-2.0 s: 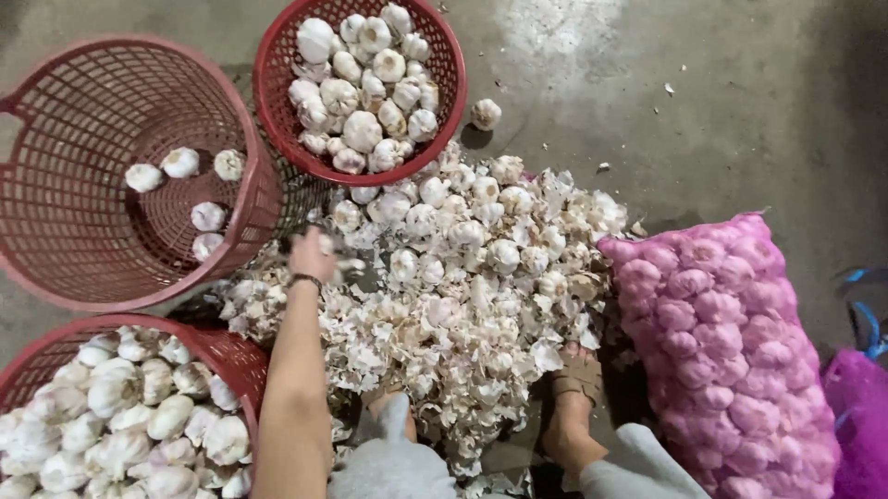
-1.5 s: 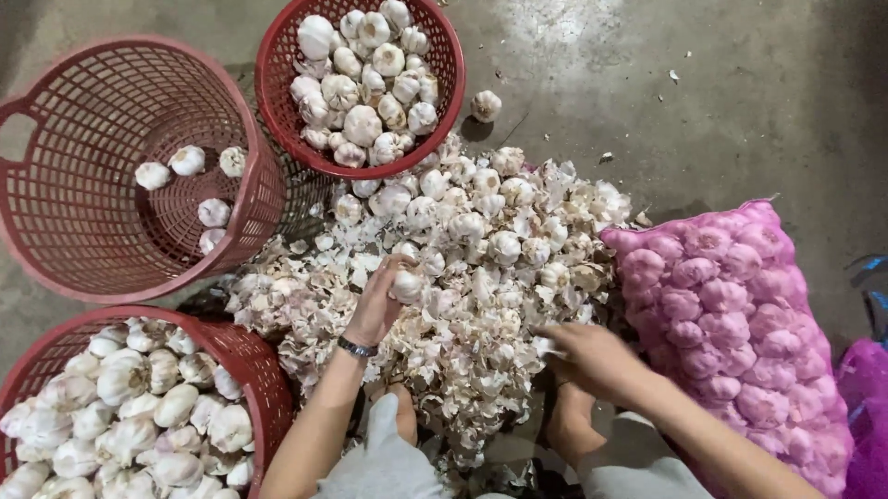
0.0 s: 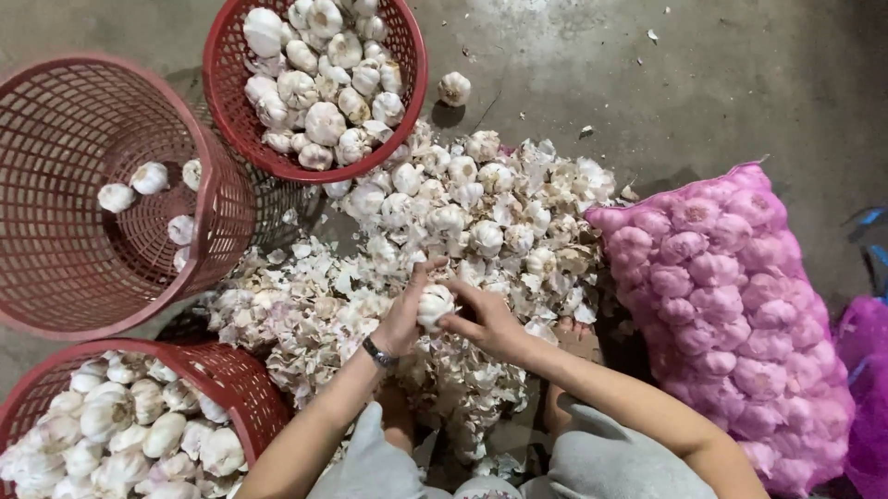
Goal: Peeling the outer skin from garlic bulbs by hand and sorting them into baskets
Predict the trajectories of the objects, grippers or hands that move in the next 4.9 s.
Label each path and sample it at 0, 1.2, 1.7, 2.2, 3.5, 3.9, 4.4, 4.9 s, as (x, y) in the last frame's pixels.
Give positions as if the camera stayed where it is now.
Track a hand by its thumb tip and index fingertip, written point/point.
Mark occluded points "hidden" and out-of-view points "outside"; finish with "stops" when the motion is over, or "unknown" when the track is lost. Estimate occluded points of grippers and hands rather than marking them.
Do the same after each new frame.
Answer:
white garlic bulb: (436, 305) (402, 277) (449, 334) (343, 144) (303, 44) stops
white garlic bulb: (365, 202) (365, 202) (365, 202) hidden (452, 298) (449, 300) (338, 256) (39, 191)
left hand: (418, 263)/(444, 262) (426, 304)/(411, 262) (433, 354)/(458, 289) (368, 207)/(379, 189) (452, 317)/(446, 279) (440, 304)/(445, 280) (347, 257)/(352, 232) (350, 225)/(350, 216)
right hand: (439, 322)/(435, 282) (475, 309)/(472, 304) (447, 313)/(451, 322) (480, 297)/(476, 286) (467, 318)/(458, 282) (467, 314)/(462, 299) (470, 313)/(464, 310) (483, 310)/(475, 302)

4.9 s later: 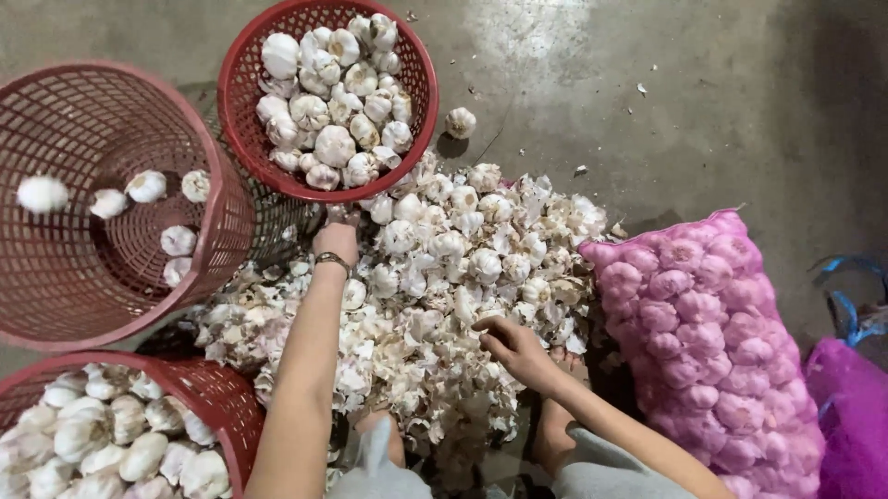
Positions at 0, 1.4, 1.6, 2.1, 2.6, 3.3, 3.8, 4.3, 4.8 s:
white garlic bulb: (42, 194) (197, 162) stops
white garlic bulb: (340, 213) (468, 341) (472, 348) (310, 276) (89, 236) (147, 249) stops
white garlic bulb: (352, 292) (352, 292) (352, 292) (367, 304) (379, 314) (465, 369) (458, 362) (463, 366) (469, 357)
left hand: (349, 245)/(349, 237) (453, 324)/(464, 345) (460, 338)/(466, 352) (330, 278)/(345, 259) (394, 331)/(386, 298) (490, 391)/(463, 317) (485, 387)/(448, 299) (492, 397)/(462, 304) (448, 332)/(465, 322)
right hand: (483, 337)/(475, 328) (470, 332)/(457, 321) (470, 330)/(458, 328) (484, 320)/(475, 311) (459, 340)/(450, 332) (458, 334)/(461, 353) (457, 347)/(448, 343) (465, 335)/(458, 353) (469, 327)/(451, 336)

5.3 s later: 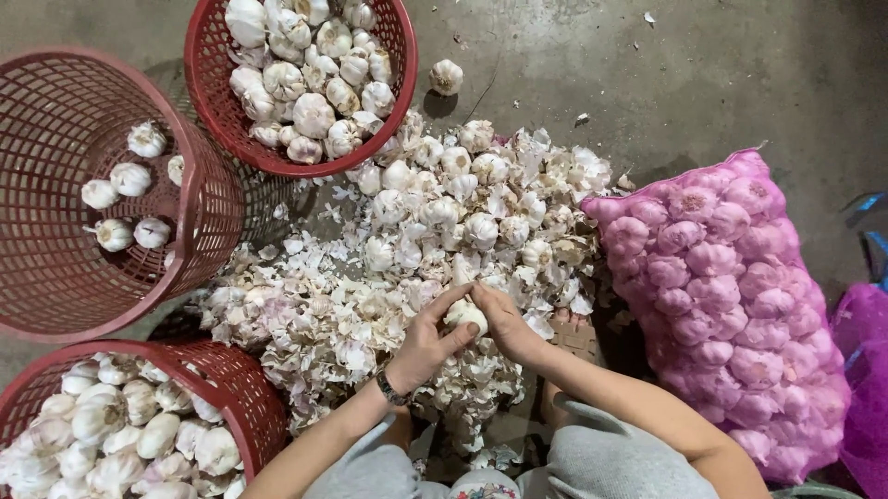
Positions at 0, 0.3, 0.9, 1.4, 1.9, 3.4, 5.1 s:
white garlic bulb: (465, 317) (468, 313) (447, 305) (464, 316) (409, 281) (180, 225) (180, 225)
white garlic bulb: (377, 254) (377, 254) (377, 254) (377, 254) (377, 254) (466, 312) hidden
left hand: (480, 329)/(475, 286) (466, 324)/(473, 285) (432, 285)/(433, 288) (446, 296)/(465, 282) (386, 268)/(415, 272) (455, 335)/(473, 282) (386, 223)/(382, 219)
right hand: (474, 285)/(456, 298) (474, 274)/(460, 296) (442, 311)/(456, 326) (475, 289)/(478, 321) (466, 304)/(470, 290) (477, 296)/(461, 308) (779, 467)/(777, 444)

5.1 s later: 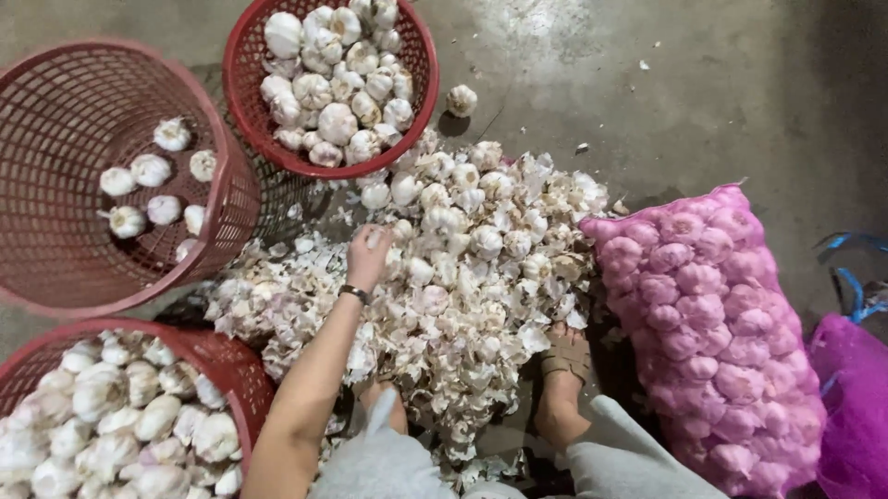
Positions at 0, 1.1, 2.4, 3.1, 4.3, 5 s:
white garlic bulb: hidden (428, 296) (113, 235) (138, 245) stops
white garlic bulb: hidden (412, 221) (412, 221) (409, 253) (461, 343) (530, 346)
left hand: (390, 235)/(385, 232) (430, 315)/(420, 279) (394, 275)/(395, 252) (398, 277)/(391, 252) (461, 325)/(469, 331) (491, 349)/(486, 359)
right hand: (751, 488)/(749, 467) (445, 264)/(432, 288) (438, 232)/(434, 220) (437, 260)/(440, 262) (450, 378)/(448, 287) (499, 337)/(496, 328)

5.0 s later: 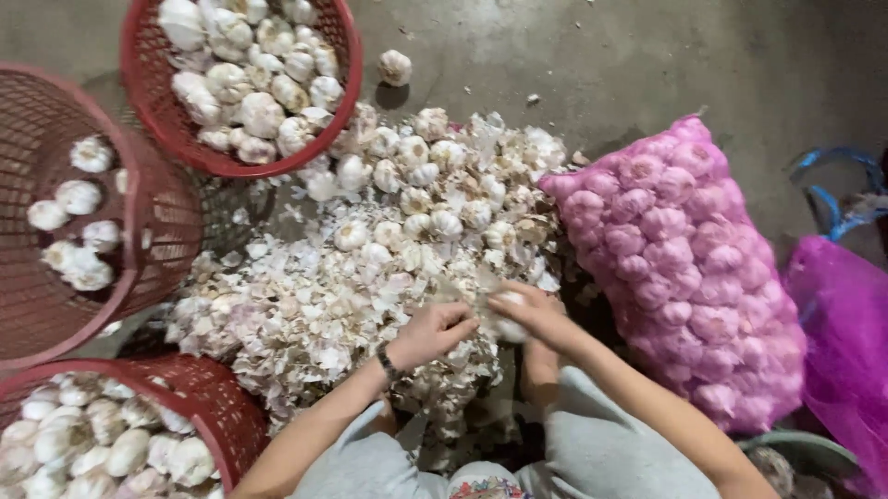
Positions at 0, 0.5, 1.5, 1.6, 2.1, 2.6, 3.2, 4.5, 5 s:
white garlic bulb: (351, 233) (352, 234) (366, 252) (311, 171) (230, 43) stops
white garlic bulb: hidden hidden hidden hidden (371, 269) (418, 310) (426, 299) (416, 309) (38, 216)
left hand: (474, 322)/(470, 333) (363, 266)/(369, 229) (381, 229)/(398, 238) (299, 168)/(339, 159) (377, 282)/(373, 241) (435, 319)/(423, 272) (421, 300)/(426, 279) (419, 327)/(404, 271) (297, 253)/(308, 230)
right hand: (480, 309)/(478, 299) (735, 446)/(741, 421) (422, 314)/(415, 264) (428, 310)/(424, 263) (430, 289)/(423, 277) (421, 287)/(427, 303) (436, 279)/(421, 270) (433, 294)/(433, 295) (448, 239)/(424, 218)

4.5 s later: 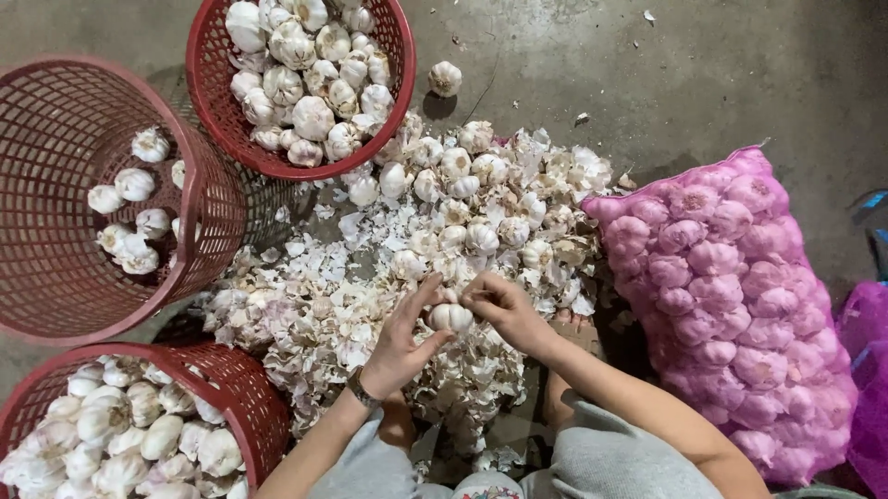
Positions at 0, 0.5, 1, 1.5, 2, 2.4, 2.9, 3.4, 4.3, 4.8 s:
white garlic bulb: (450, 315) (104, 198) (119, 152) (119, 152) (119, 152) (119, 152) (119, 152) (119, 152) (119, 152) hidden
white garlic bulb: (481, 238) (477, 230) (463, 291) (317, 265) (169, 235) (169, 235) (169, 235) (169, 235) (169, 235) hidden
white garlic bulb: (407, 265) (407, 265) (407, 265) (407, 265) (429, 248) (442, 280) (449, 289) (470, 306) (453, 286) (450, 287)
left hand: (450, 331)/(439, 274) (337, 249)/(347, 226) (467, 311)/(453, 271) (320, 273)/(307, 240) (443, 254)/(430, 235) (418, 267)/(435, 287) (435, 295)/(444, 277) (499, 326)/(472, 291) (440, 284)/(449, 271) (438, 292)/(447, 267)
right hand: (465, 299)/(466, 300) (481, 243)/(459, 220) (455, 317)/(452, 268) (489, 297)/(489, 289) (503, 284)/(499, 277) (440, 289)/(435, 266) (455, 301)/(440, 267) (475, 270)/(471, 289) (469, 302)/(477, 314) (463, 308)/(466, 310)

